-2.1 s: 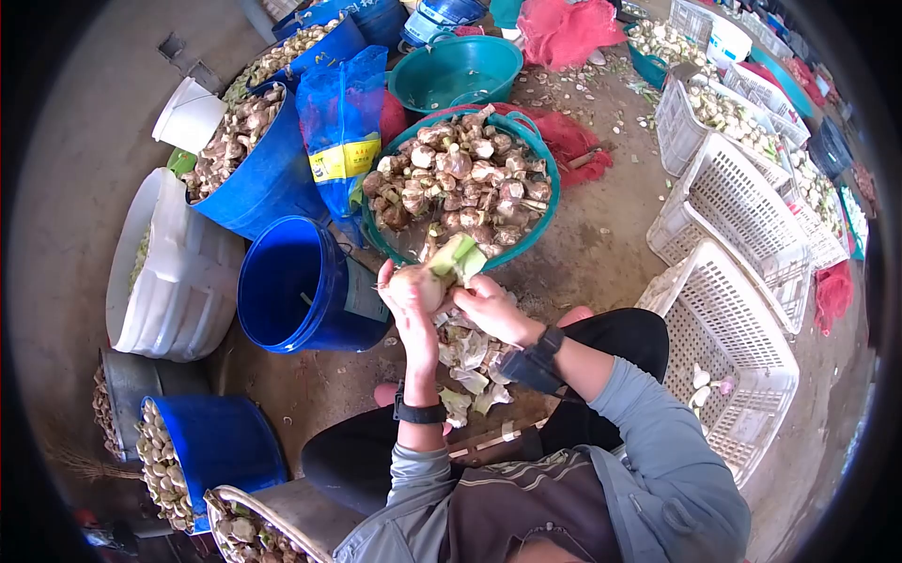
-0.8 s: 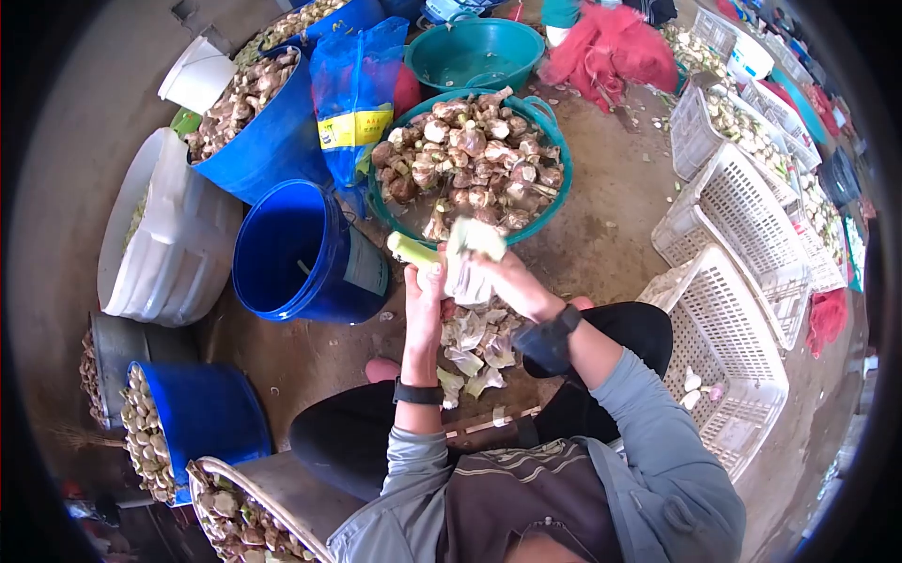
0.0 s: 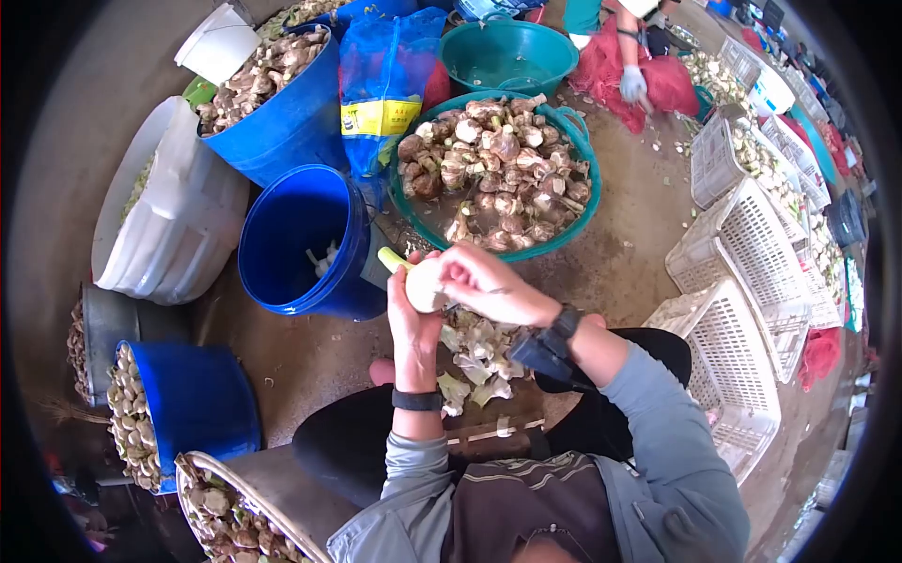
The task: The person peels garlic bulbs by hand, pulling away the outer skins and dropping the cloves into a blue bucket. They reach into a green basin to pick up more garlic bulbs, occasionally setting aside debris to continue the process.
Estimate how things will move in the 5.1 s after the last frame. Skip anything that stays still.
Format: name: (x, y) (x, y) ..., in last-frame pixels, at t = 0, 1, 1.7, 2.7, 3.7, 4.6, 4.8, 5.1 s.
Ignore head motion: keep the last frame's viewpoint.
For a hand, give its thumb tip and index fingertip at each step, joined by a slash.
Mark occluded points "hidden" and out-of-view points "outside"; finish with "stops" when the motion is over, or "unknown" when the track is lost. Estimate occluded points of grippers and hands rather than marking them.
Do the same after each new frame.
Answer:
large garlic bulb with green stalk: (424, 284) (393, 222) (712, 451) stops
garlic bulb with thin stalk: hidden hidden (470, 277) (492, 286) (463, 284) (453, 274) (422, 260) (300, 231)
left hand: (395, 268)/(417, 253) (367, 202)/(388, 181) (512, 279)/(503, 264) (523, 303)/(495, 260) (431, 265)/(482, 262) (427, 269)/(443, 255) (390, 257)/(403, 243) (315, 209)/(284, 194)
right hand: (453, 281)/(453, 270) (498, 224)/(480, 243) (496, 301)/(489, 298) (515, 271)/(508, 270) (515, 275)/(504, 282) (573, 218)/(560, 233) (503, 301)/(508, 297) (515, 230)/(519, 233)

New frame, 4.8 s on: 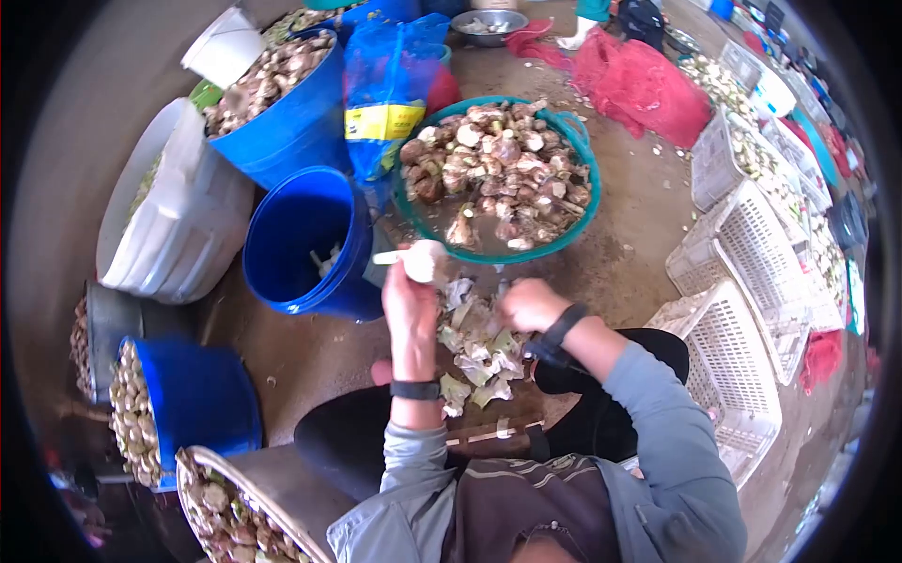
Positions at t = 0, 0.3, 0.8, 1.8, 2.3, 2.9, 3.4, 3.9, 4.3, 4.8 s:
garlic bulb with thin stalk: (423, 260) (305, 230) (331, 240) hidden hidden hidden hidden hidden hidden hidden
small garlic bulb: (510, 228) (507, 229) (463, 220) (494, 304) (488, 288) (491, 287) (497, 277) (487, 284) (506, 281) (505, 278)
left hand: (391, 256)/(404, 243) (319, 208)/(290, 194) (478, 230)/(458, 208) (499, 321)/(493, 281) (498, 296)/(473, 251) (477, 275)/(483, 261) (490, 278)/(483, 254) (479, 283)/(485, 266) (506, 290)/(489, 266) (502, 287)/(490, 260)
right hand: (501, 301)/(506, 297) (515, 232)/(519, 236) (486, 215)/(479, 200) (515, 285)/(525, 279) (505, 280)/(498, 270) (519, 270)/(521, 258) (512, 280)/(514, 273) (523, 264)/(524, 256) (521, 277)/(527, 271) (517, 282)/(518, 276)

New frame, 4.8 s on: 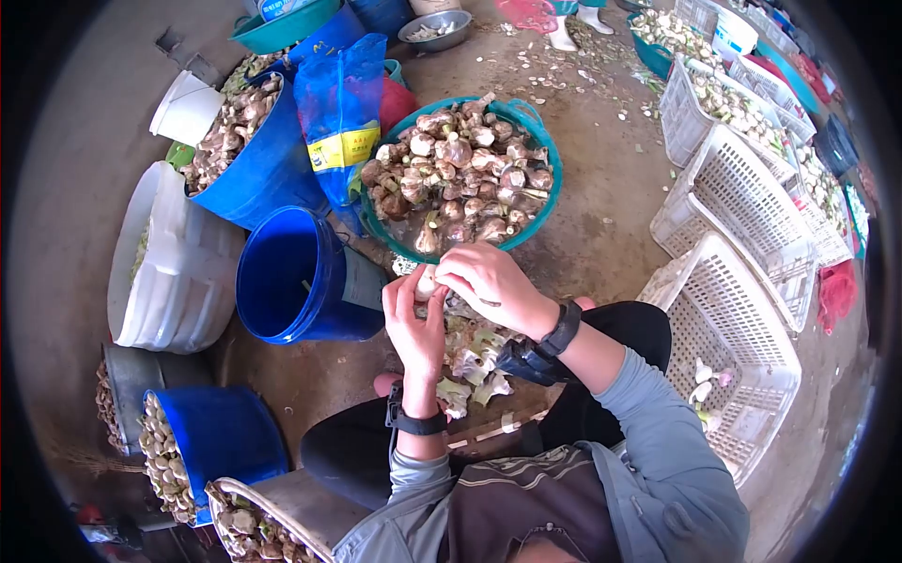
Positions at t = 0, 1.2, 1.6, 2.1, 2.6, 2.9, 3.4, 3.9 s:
small garlic bulb: (427, 283) (639, 225) hidden hidden hidden hidden hidden hidden
brownish garlic bulb with thick stalk: (492, 228) (492, 228) (485, 223) (387, 220) (399, 288) (396, 303) (426, 292) (446, 290)
left hand: (441, 290)/(422, 267) (613, 271)/(586, 186) (457, 267)/(455, 247) (422, 235)/(389, 209) (434, 297)/(400, 263) (435, 313)/(396, 279) (453, 306)/(420, 265) (461, 303)/(426, 267)
right hand: (446, 284)/(446, 278) (465, 301)/(457, 299) (490, 215)/(490, 211) (415, 212)/(417, 210) (443, 254)/(442, 258) (459, 267)/(453, 259) (454, 270)/(449, 273) (455, 274)/(459, 275)

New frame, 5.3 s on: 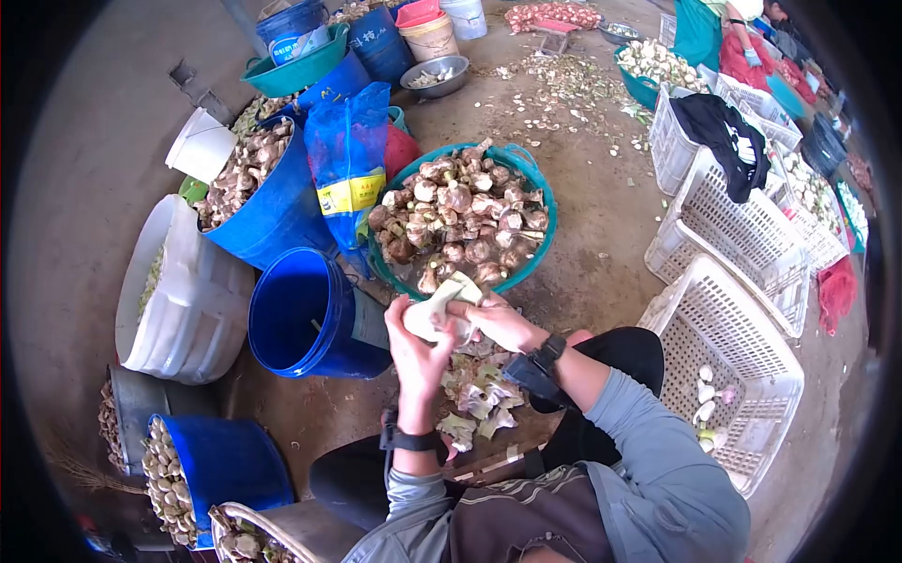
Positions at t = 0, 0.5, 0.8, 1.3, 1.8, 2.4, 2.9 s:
brownish garlic bulb with thick stalk: (426, 318) (426, 323) (434, 333) (460, 338) (413, 338) (388, 339) (295, 294)
left hand: (445, 319)/(405, 297) (422, 314)/(422, 303) (415, 317)/(430, 305) (466, 349)/(471, 329) (432, 354)/(403, 321) (409, 353)/(381, 324) (314, 295)/(269, 264)
right hand: (451, 309)/(441, 301) (467, 279)/(448, 285) (459, 296)/(449, 309) (454, 279)/(449, 293) (494, 327)/(498, 321) (452, 361)/(447, 356) (480, 273)/(474, 274)

